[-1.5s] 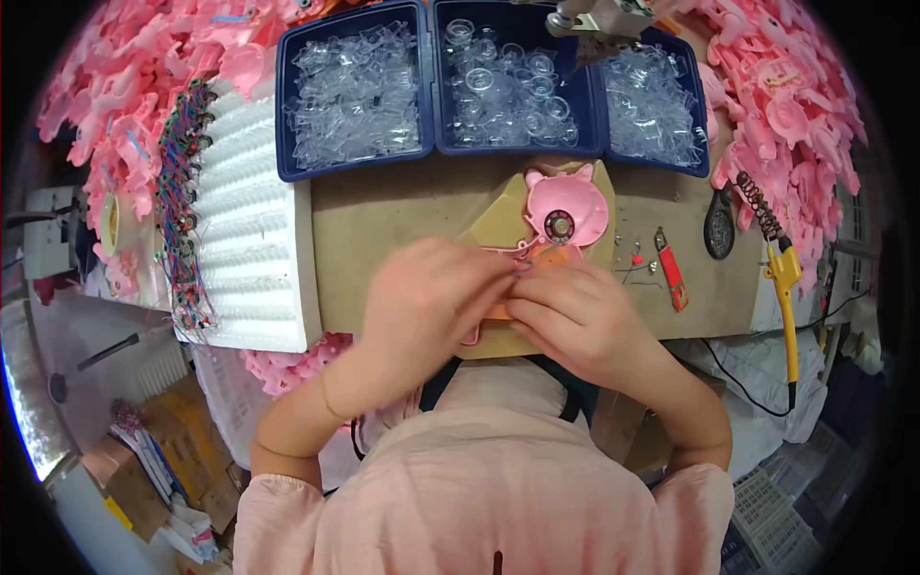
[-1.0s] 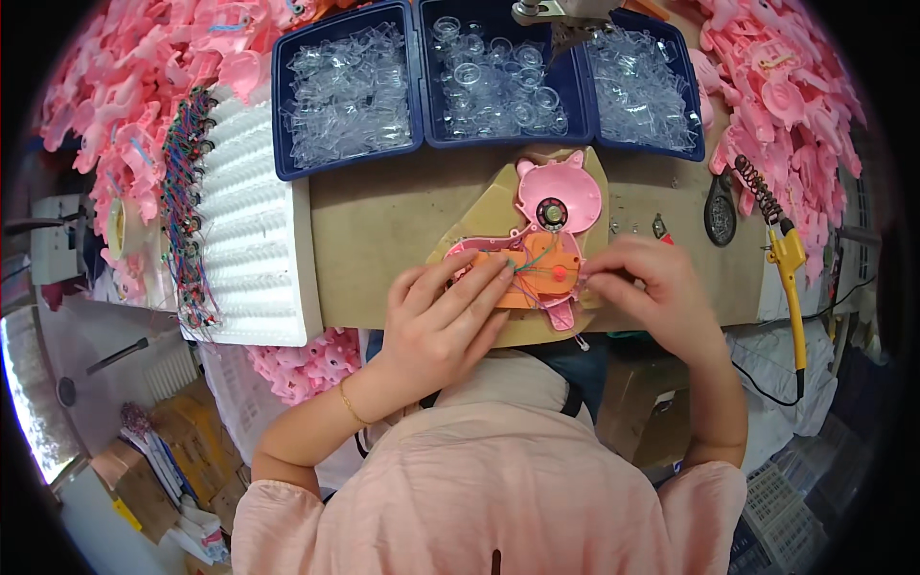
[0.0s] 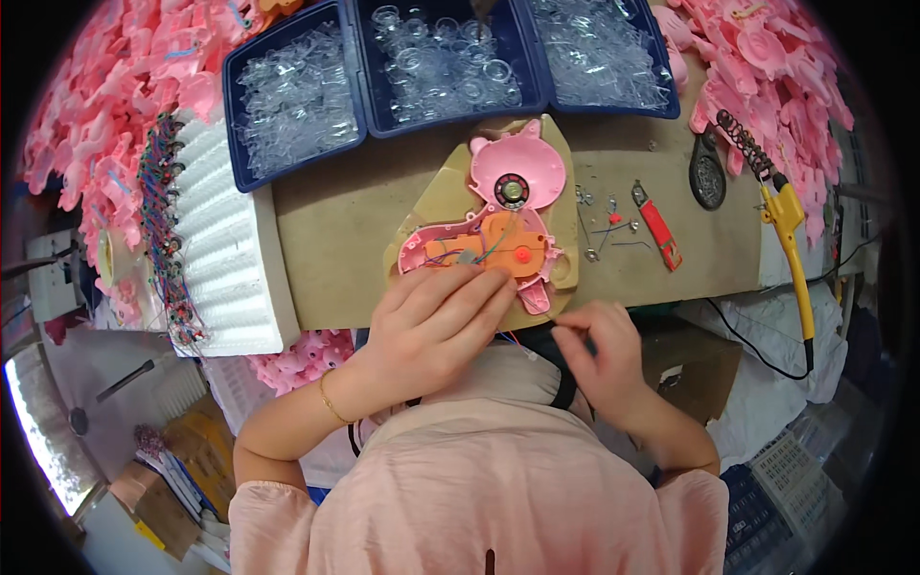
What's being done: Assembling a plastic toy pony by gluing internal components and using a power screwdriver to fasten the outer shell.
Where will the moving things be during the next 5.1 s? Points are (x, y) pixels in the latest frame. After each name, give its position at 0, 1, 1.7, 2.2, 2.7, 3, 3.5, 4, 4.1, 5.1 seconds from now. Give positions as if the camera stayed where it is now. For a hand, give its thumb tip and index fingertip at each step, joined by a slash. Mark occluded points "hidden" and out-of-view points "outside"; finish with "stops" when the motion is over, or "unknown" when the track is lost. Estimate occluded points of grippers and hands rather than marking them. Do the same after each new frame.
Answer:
pink pony shell half with blue lever: hidden hidden hidden hidden hidden (184, 254) (351, 201) (430, 220) (428, 221) (447, 236)
round clear plastic cap: hidden hidden hidden (573, 89) (595, 282) (560, 261) (560, 253) hidden hidden hidden
small LED on thin wires: (532, 355) (532, 355) (532, 355) (532, 355) (532, 355) (532, 355) (544, 328) (479, 289) (477, 289) (440, 275)
left hand: (479, 315)/(509, 289) (479, 339)/(488, 304) (483, 347)/(498, 317) (163, 61)/(180, 20) unknown
right hand: (557, 337)/(564, 326) (560, 272)/(560, 257) (504, 76)/(509, 61) (549, 106)/(555, 89) (591, 302)/(591, 257) (562, 292)/(571, 256) (558, 334)/(559, 312) (508, 298)/(498, 285) (507, 297)/(498, 284) (473, 283)/(479, 272)

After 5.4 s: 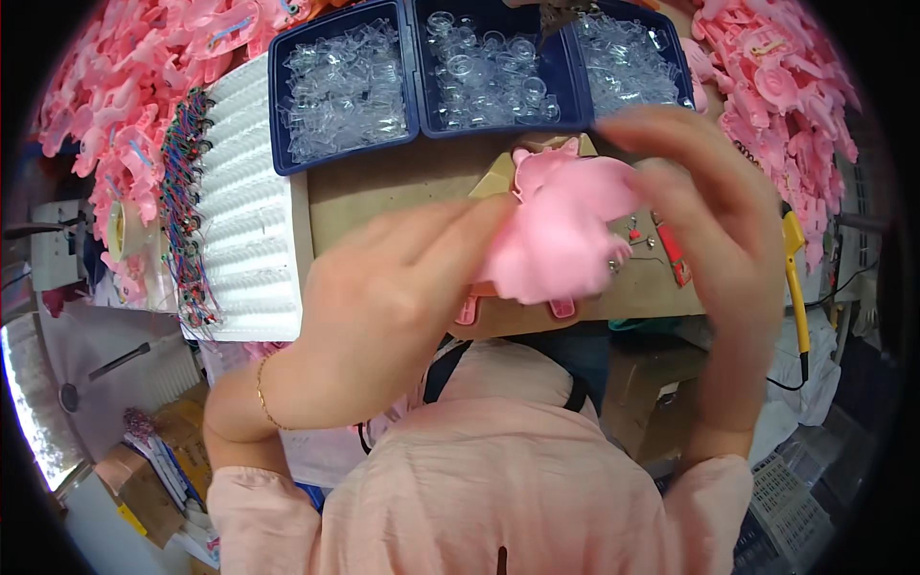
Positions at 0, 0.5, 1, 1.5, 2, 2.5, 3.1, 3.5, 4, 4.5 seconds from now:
pink pony shell half with blue lever: (558, 233) (576, 242) (577, 223) (531, 259) (537, 245) (560, 206) (541, 233) (544, 229) stops
left hand: (472, 279)/(486, 230) (481, 297)/(498, 259) (508, 325)/(542, 283) (492, 331)/(529, 291) (444, 304)/(447, 271) (509, 286)/(498, 216) (523, 296)/(536, 227) (527, 294)/(527, 234) (534, 295)/(543, 225) (532, 290)/(541, 224)
right hand: (640, 189)/(637, 148) (566, 288)/(529, 221) (554, 266)/(518, 216) (538, 303)/(489, 218) (561, 303)/(501, 223) (554, 298)/(505, 230) (547, 325)/(540, 337) (529, 144)/(538, 139) (568, 94)/(554, 116) unknown

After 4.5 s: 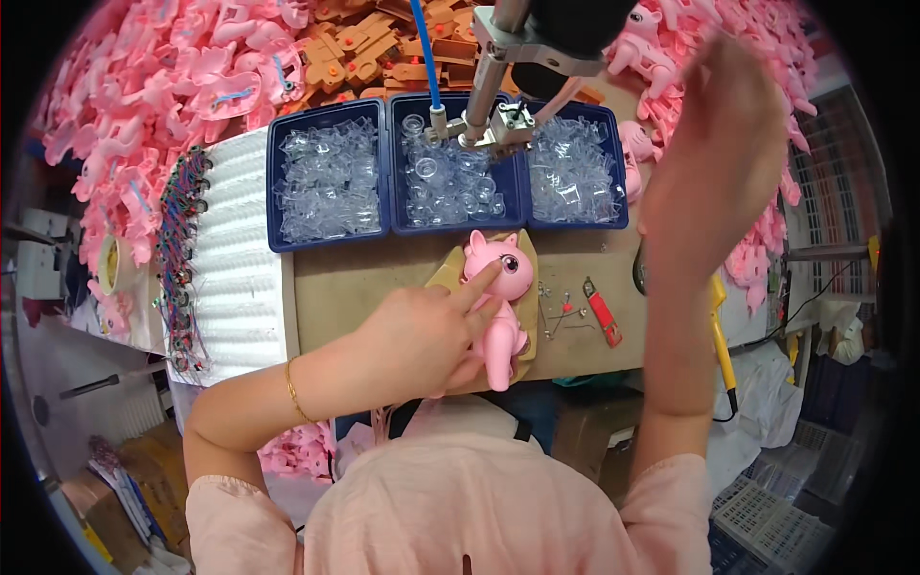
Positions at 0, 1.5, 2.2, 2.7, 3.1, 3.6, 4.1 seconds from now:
black and silver power screwdriver: (539, 43) (759, 211) (696, 211) (655, 386) (762, 302) (638, 223) (608, 215)
left hand: (478, 355)/(485, 302) (483, 326)/(496, 265) (477, 317)/(491, 259) (482, 308)/(500, 258) (467, 261)/(470, 248) (365, 172)/(370, 165) (360, 156)/(358, 152)

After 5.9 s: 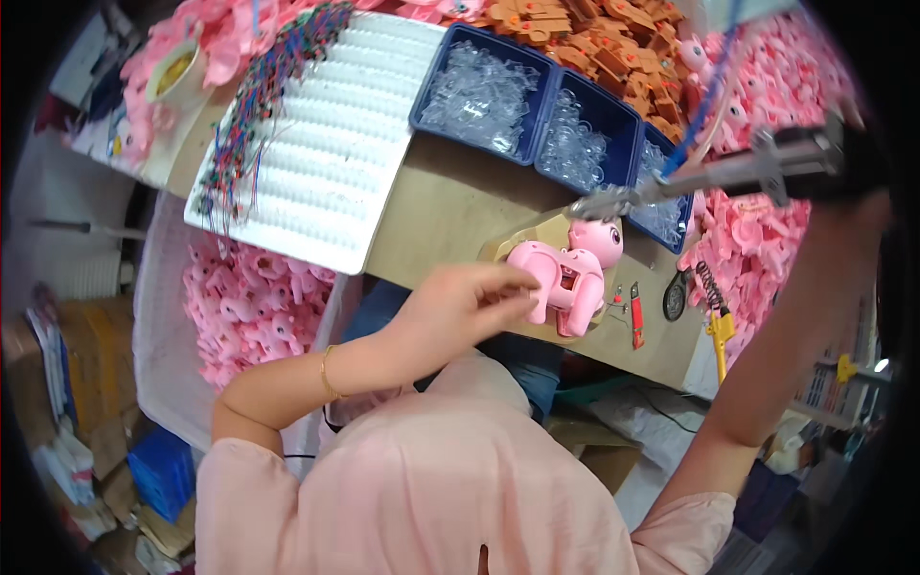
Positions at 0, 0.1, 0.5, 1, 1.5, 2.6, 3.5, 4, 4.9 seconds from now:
pink pony shell half with orange gearbox: hidden hidden hidden hidden hidden (526, 290) (519, 267) (522, 286) (521, 294)
pink pony shell half with blue lever: (569, 269) (569, 269) (569, 269) (569, 269) (569, 269) (453, 357) (433, 265) (419, 258) (577, 304)
round clear plastic cap: hidden hidden hidden hidden hidden (484, 247) (467, 234) (453, 254) hidden
small clear plastic insert: (517, 295) (521, 281) (569, 325) (559, 282) (557, 285) hidden hidden hidden hidden
small clear plastic insert: hidden hidden hidden hidden hidden (657, 191) (540, 313) hidden hidden
left hand: (521, 318)/(527, 297) (533, 296)/(544, 257) (546, 333)/(584, 252) (528, 298)/(562, 247) (529, 299)/(557, 264) (516, 311)/(522, 304) (517, 328)/(511, 282) (509, 375)/(522, 289) (487, 310)/(510, 287)

